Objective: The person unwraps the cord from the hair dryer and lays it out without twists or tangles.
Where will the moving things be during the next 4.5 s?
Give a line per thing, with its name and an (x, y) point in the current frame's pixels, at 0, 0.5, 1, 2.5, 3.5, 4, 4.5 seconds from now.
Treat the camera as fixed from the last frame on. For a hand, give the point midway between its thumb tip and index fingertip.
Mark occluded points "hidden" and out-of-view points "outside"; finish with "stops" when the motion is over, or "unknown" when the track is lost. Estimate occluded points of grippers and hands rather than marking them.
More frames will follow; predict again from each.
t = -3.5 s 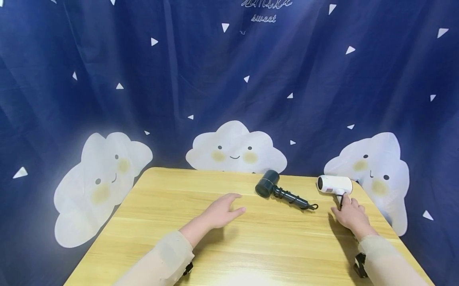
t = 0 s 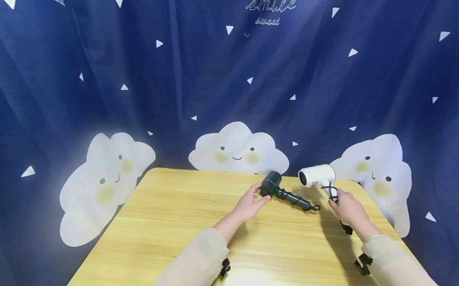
white hair dryer with black cord: (325, 184) (315, 183) (305, 183) (282, 190) (271, 195) (268, 199) (265, 200)
left hand: (264, 190) (265, 189) (264, 185) (259, 176) (255, 177) (257, 183) (254, 187)
right hand: (334, 201) (324, 197) (313, 198) (293, 200) (284, 205) (281, 207) (278, 208)

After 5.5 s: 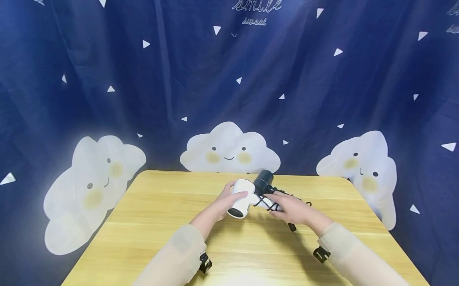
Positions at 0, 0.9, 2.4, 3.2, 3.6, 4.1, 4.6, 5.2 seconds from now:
white hair dryer with black cord: (252, 199) (248, 199) (242, 197) (239, 196) (238, 196) (236, 195) stops
left hand: (241, 188) (235, 188) (226, 188) (222, 187) (221, 187) (218, 187) stops
right hand: (266, 205) (261, 204) (261, 198) (270, 194) (274, 195) (274, 194) (274, 191) (273, 189)

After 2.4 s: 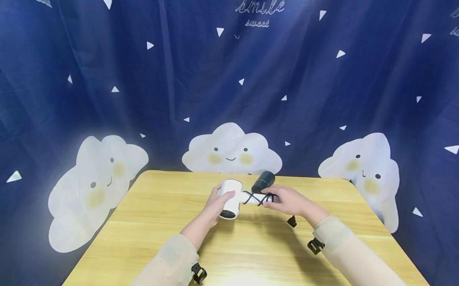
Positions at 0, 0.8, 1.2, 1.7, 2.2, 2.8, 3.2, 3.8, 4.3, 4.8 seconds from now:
white hair dryer with black cord: (243, 198) (240, 197) (239, 197) (237, 195) (236, 194) (235, 195) (234, 196) (232, 198) stops
left hand: (228, 188) (224, 188) (222, 188) (220, 188) (218, 187) (217, 188) (216, 189) (215, 191) stops
right hand: (262, 199) (272, 195) (275, 196) (276, 195) (275, 191) (275, 190) (275, 188) (272, 191) (271, 195) (272, 195)

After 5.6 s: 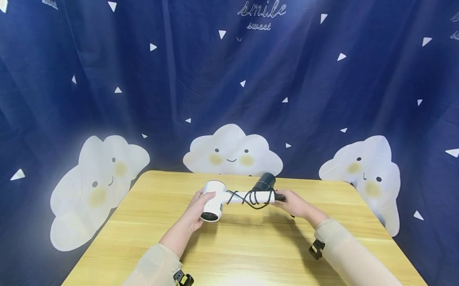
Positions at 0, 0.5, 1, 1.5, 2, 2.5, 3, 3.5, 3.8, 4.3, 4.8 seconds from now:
right hand: (270, 205) (267, 213) (267, 217) (257, 213) (248, 198) (246, 180) (248, 174) (254, 177) (256, 182) (259, 191) (263, 201)

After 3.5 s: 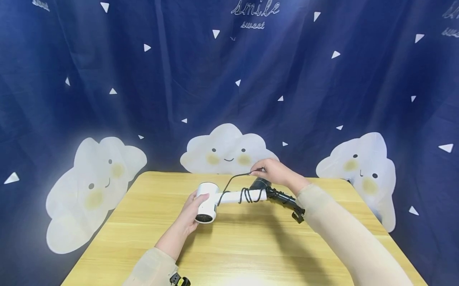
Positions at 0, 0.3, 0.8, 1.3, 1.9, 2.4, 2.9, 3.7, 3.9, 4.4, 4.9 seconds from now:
right hand: (250, 176) (253, 180) (256, 189) (260, 200) (261, 209) (263, 213) (261, 210) (253, 182) (252, 174) (255, 161) (261, 161)

